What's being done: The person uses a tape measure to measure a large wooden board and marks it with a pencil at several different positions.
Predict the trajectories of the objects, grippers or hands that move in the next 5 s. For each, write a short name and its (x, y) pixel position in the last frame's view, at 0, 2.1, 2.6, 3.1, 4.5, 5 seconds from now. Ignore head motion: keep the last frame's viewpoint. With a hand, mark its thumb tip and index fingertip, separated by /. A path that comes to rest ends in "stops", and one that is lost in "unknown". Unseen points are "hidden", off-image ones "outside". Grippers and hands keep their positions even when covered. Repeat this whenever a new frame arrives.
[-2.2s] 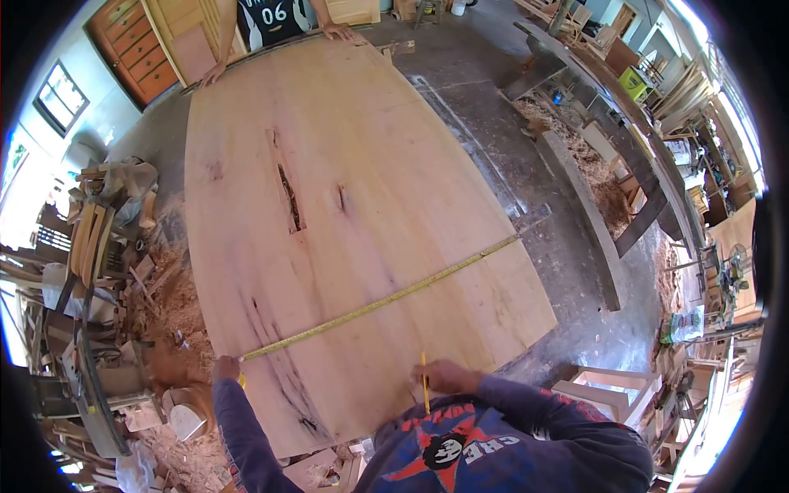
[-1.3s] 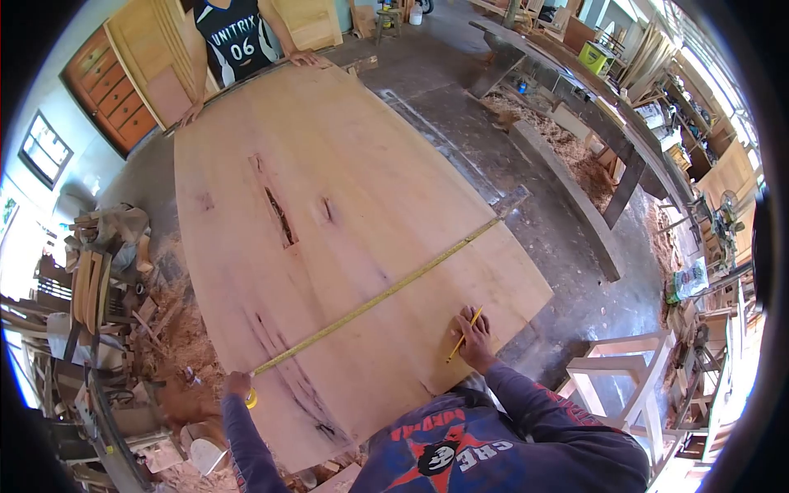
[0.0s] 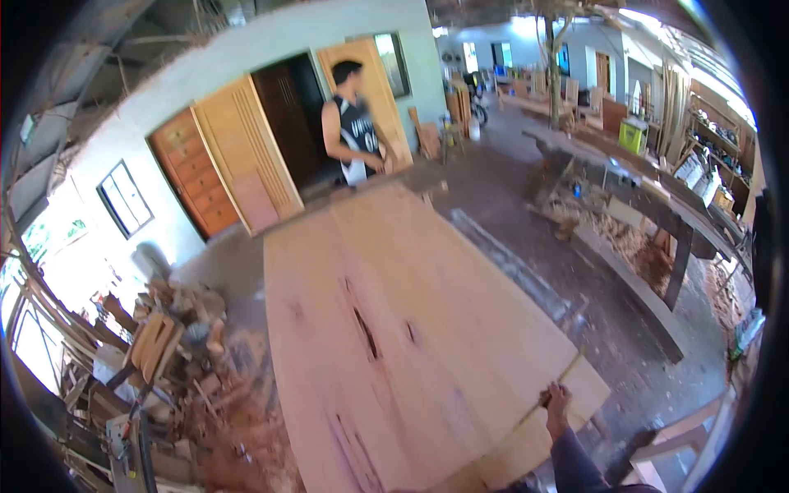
yellow pencil: (547, 398) hidden hidden (523, 447) stops

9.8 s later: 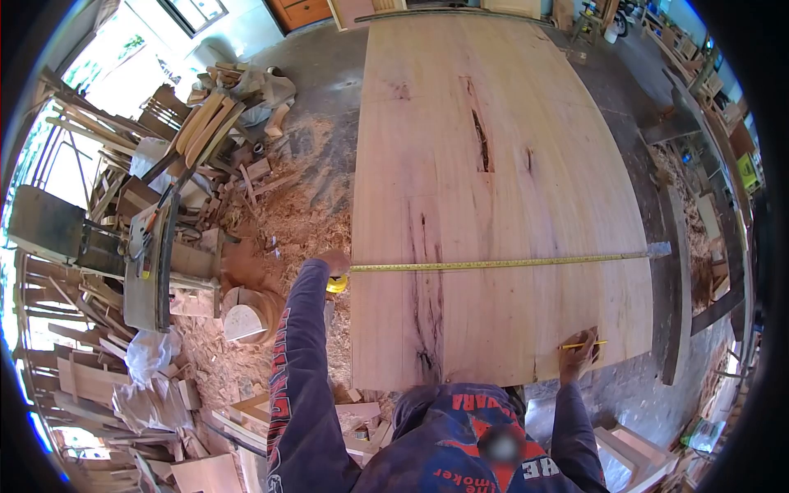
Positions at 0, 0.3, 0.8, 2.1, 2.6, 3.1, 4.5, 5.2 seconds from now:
yellow pencil: (583, 344) (582, 344) (582, 343) (584, 345) (602, 297) (594, 293) stops
right hand: (580, 338)/(588, 331) (579, 338)/(586, 333) (579, 339)/(587, 333) (581, 338)/(588, 334) (598, 280)/(586, 281) (578, 280)/(574, 278) (593, 286)/(597, 279) (594, 285)/(597, 278)

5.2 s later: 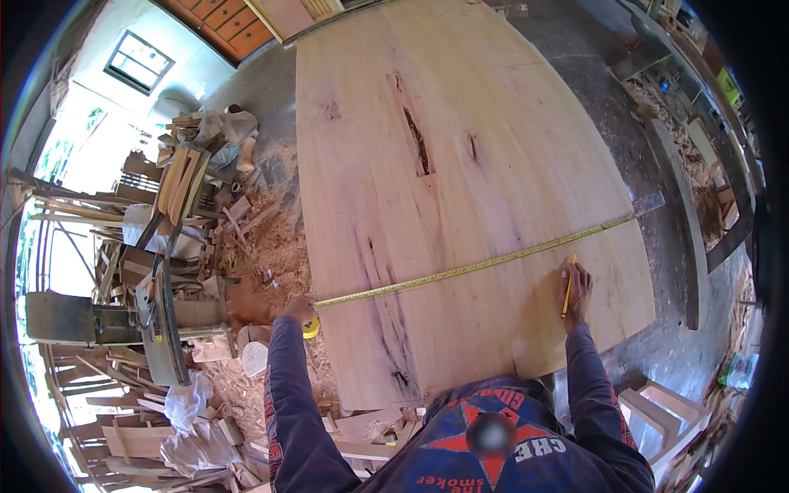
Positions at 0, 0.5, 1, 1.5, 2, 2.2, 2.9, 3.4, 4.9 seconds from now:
yellow pencil: (570, 287) (569, 287) (569, 289) (533, 275) (540, 266) (539, 267) (539, 266) (542, 265) (535, 264)
right hand: (568, 274)/(570, 265) (567, 274)/(569, 266) (565, 275)/(568, 268) (515, 271)/(517, 267) (518, 265)/(516, 265) (516, 267)/(514, 266) (514, 267)/(514, 266) (518, 268)/(516, 267) (511, 266)/(512, 264)

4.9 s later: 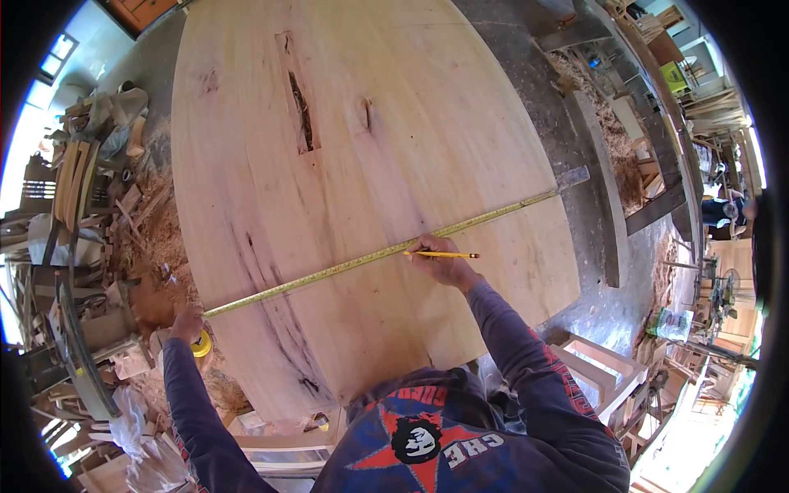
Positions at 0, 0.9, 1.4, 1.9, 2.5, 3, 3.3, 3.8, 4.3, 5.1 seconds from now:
yellow pencil: (443, 254) (443, 254) (442, 256) (468, 243) (474, 247) (473, 253) (466, 266) (455, 288) (454, 284) (460, 289)
right hand: (413, 258)/(415, 255) (414, 257)/(419, 254) (414, 258)/(418, 256) (455, 222)/(457, 211) (466, 236)/(463, 229) (463, 238)/(460, 230) unknown

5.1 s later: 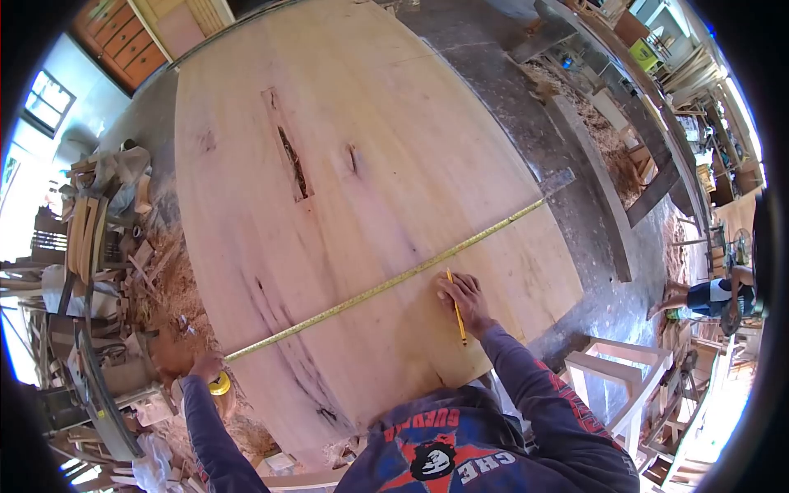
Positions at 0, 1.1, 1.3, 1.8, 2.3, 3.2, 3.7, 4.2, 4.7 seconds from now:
yellow pencil: (456, 307) (444, 274) (446, 279) (441, 278) (447, 275) (434, 352) (434, 348) (435, 345) (430, 351)
right hand: (444, 294)/(443, 283) (418, 278)/(419, 277) (419, 282)/(418, 280) (414, 283)/(416, 283) (419, 284)/(422, 284) (416, 333)/(412, 322) unknown

